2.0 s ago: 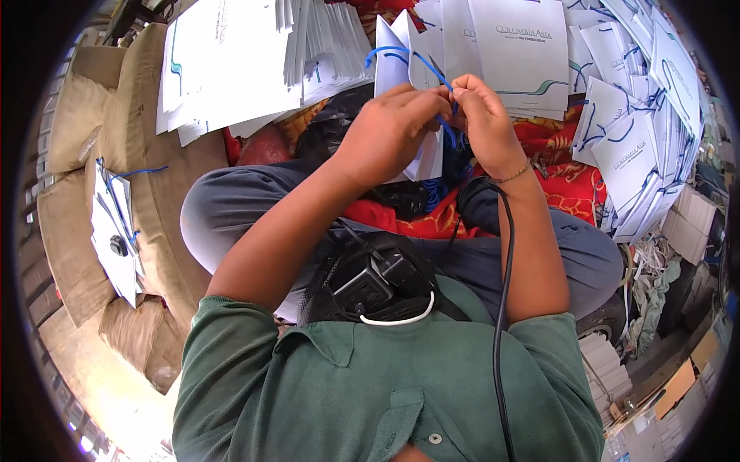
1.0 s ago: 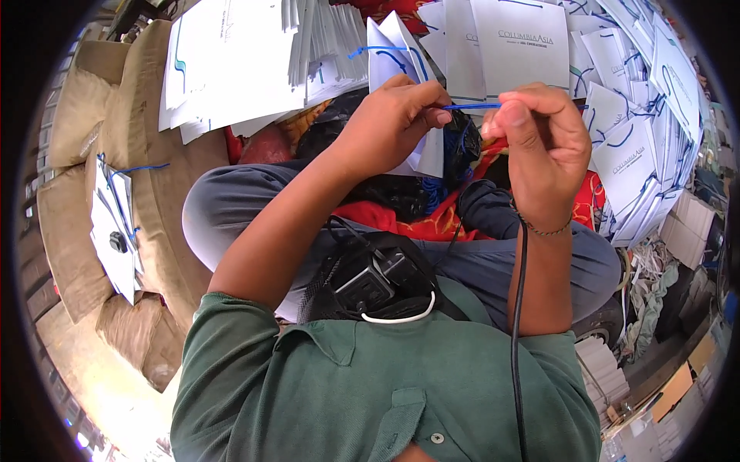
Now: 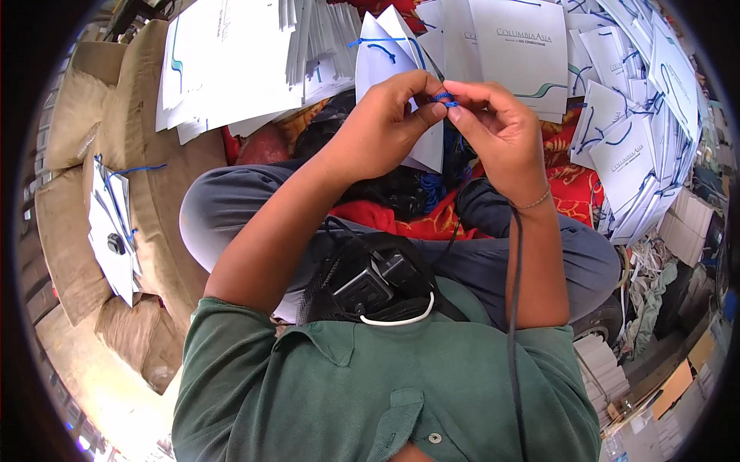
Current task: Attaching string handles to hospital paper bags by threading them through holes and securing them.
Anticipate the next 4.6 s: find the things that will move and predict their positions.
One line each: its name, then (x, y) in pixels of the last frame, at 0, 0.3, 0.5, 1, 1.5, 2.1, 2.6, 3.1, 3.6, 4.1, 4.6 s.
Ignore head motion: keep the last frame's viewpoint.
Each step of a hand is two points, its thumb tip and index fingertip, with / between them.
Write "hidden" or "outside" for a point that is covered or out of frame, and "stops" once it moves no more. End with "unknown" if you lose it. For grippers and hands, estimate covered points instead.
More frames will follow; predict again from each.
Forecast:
white paper bag: (400, 83) (397, 82) (397, 84) (396, 84) (391, 87) (386, 85) (421, 52) (668, 125) (616, 198) stops
white paper bag: (225, 53) (225, 53) (225, 53) (225, 53) (225, 53) (225, 53) (225, 53) (225, 53) (225, 53) outside (390, 97)
blue string handle: (444, 99) (447, 95) (444, 94) (444, 102) (444, 96) (434, 98) (350, 23) (514, 75) (629, 167) stops
left hand: (443, 112)/(441, 101) (442, 104)/(438, 91) (435, 97)/(432, 78) (435, 103)/(431, 93) (438, 100)/(429, 96) (426, 109)/(412, 102) (361, 63)/(352, 27) (287, 23)/outside (278, 50)/(280, 10) outside (319, 111)/(301, 100)
right hand: (456, 104)/(451, 87) (448, 104)/(448, 97) (452, 103)/(451, 93) (444, 114)/(446, 112) (447, 105)/(452, 96) (450, 97)/(453, 100) (481, 98)/(472, 103) (672, 189)/(664, 178) (662, 195)/(657, 195) (498, 115)/(498, 106) (454, 138)/(460, 138)

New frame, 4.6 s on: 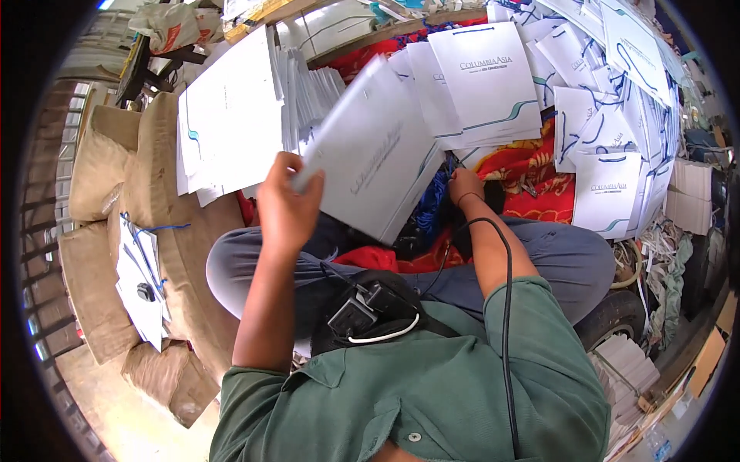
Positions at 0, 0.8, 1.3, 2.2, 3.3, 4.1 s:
white paper bag: (368, 152) (369, 177) (387, 155) (391, 167) (376, 180) (374, 184)
blue string handle: hidden (413, 133) (401, 126) (402, 136) (400, 144) (399, 150)
left hand: (311, 174)/(294, 167) (358, 153)/(355, 136) (368, 146)/(378, 123) (390, 169)/(396, 126) (393, 149)/(389, 137) (388, 149)/(383, 146)
right hand: (444, 176)/(450, 175) (424, 130)/(418, 137) (408, 137)/(403, 127) (409, 140)/(411, 134) (405, 152)/(400, 144) (402, 156)/(397, 145)

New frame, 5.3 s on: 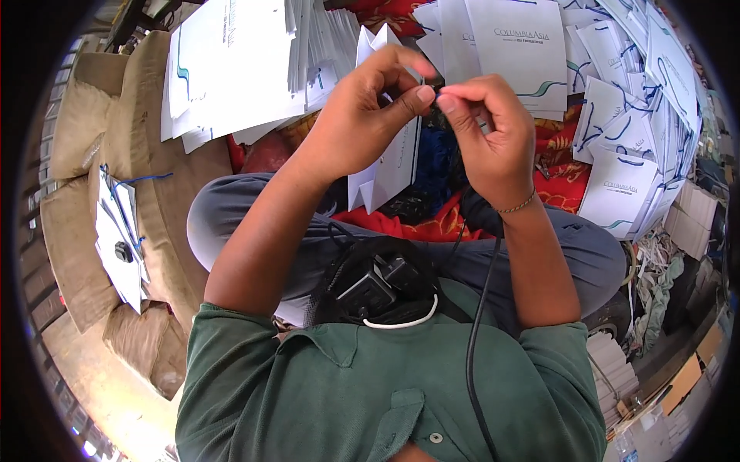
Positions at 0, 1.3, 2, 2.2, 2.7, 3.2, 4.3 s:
white paper bag: (386, 121) (388, 142) (385, 140) (382, 143) (375, 154) (398, 114) (403, 89)
blue string handle: (432, 90) (434, 105) (446, 102) (442, 101) (426, 91) (400, 69) (431, 63)
left hand: (428, 94)/(427, 73) (428, 98)/(424, 86) (434, 98)/(438, 86) (438, 110)/(447, 88) (406, 64)/(428, 52) (407, 157)/(428, 92) (396, 109)/(407, 69)
right hand: (443, 97)/(448, 93) (444, 105)/(444, 94) (453, 103)/(457, 100) (450, 104)/(456, 98) (385, 131)/(401, 97) (437, 92)/(429, 84) (421, 121)/(419, 108)

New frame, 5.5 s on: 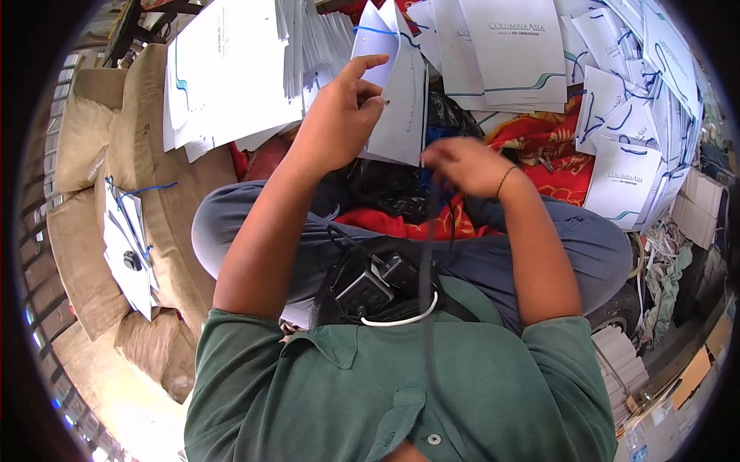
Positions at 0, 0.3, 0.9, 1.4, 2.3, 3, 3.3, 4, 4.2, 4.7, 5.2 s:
white paper bag: (393, 83) (392, 83) (406, 98) (398, 100) (407, 106) (408, 106) (409, 106) (407, 105) (408, 105) (412, 105) (407, 98)
blue string handle: (391, 33) (396, 33) (421, 48) (446, 56) (437, 77) (434, 76) (435, 76) (437, 71) (438, 72) (440, 73) (433, 71)
left hand: (377, 101)/(384, 61) (382, 100)/(389, 60) (391, 122)/(409, 74) (385, 101)/(394, 61) (398, 108)/(404, 65) (405, 112)/(412, 69) (407, 112)/(414, 69) (407, 119)/(417, 83) (407, 119)/(414, 99) (419, 120)/(415, 102) (425, 123)/(416, 119)
right hand: (429, 162)/(433, 173) (502, 171)/(512, 176) (459, 84)/(460, 63) (495, 83)/(482, 79) (438, 114)/(435, 103) (428, 118)/(428, 110) (424, 120)/(424, 111) (421, 120)/(425, 112) (425, 119)/(429, 115) (425, 124)/(423, 118) (436, 118)/(434, 105)

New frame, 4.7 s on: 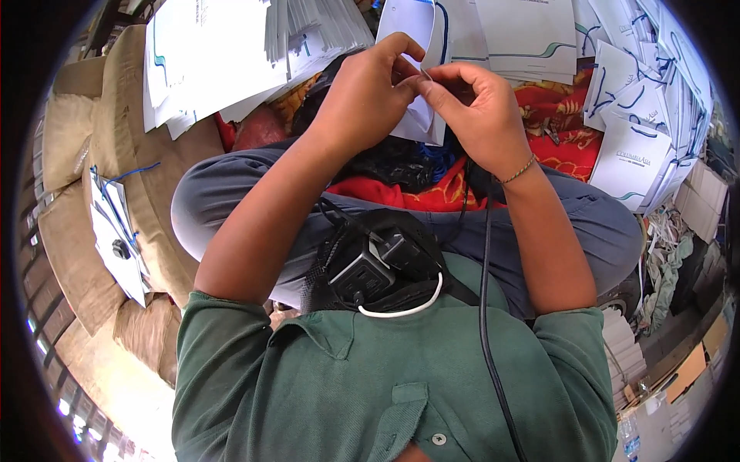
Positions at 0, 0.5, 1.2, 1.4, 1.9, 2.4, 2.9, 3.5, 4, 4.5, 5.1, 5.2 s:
white paper bag: (412, 64) (406, 57) (426, 63) (419, 69) (391, 65) (405, 62) (393, 63) (398, 66) (395, 67) (395, 66) (404, 67) (412, 58)
blue string handle: (444, 30) (436, 28) (426, 39) (424, 31) (440, 58) (443, 57) (442, 62) (449, 61) (447, 72) (446, 61) (474, 52) (493, 52)
left hand: (420, 81)/(414, 61) (426, 84)/(416, 80) (391, 17)/(402, 14) (405, 22)/(416, 20) (435, 63)/(434, 42) (438, 71)/(444, 52) (439, 75)/(434, 59) (433, 61)/(431, 50) (437, 63)/(433, 42) (440, 68)/(430, 62) (426, 39)/(421, 23) (411, 53)/(410, 47)
right hand: (427, 84)/(425, 78) (439, 79)/(436, 64) (451, 77)/(457, 42) (437, 85)/(439, 47) (449, 72)/(448, 63) (439, 68)/(459, 73) (448, 71)/(440, 53) (448, 73)/(451, 67) (451, 74)/(447, 65) (453, 69)/(455, 56) (523, 48)/(507, 37) (558, 54)/(539, 38)

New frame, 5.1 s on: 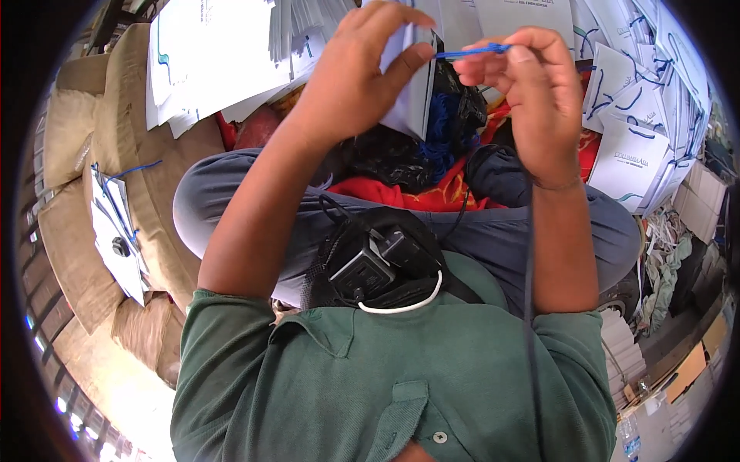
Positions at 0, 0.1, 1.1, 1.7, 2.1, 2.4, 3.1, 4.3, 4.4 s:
white paper bag: (405, 67) (412, 59) (390, 63) (348, 50) (348, 79) (341, 80) (363, 79) (377, 70) (361, 73)
blue string handle: (472, 52) (490, 52) (282, 19) (289, 17) (293, 16) (294, 16) (344, 12) (366, 22) hidden
left hand: (426, 40)/(421, 25) (411, 54)/(410, 48) (388, 26)/(395, 8) outside (332, 23)/outside (338, 31)/outside (380, 36)/(373, 12) (426, 68)/(423, 55) (410, 48)/(403, 39)
right hand: (520, 49)/(505, 38) (553, 53)/(535, 38) (480, 83)/(481, 84) (458, 121)/(465, 120) (445, 113)/(449, 103) (447, 120)/(456, 110) (447, 111)/(454, 110) (448, 58)/(448, 46) (451, 64)/(447, 64)

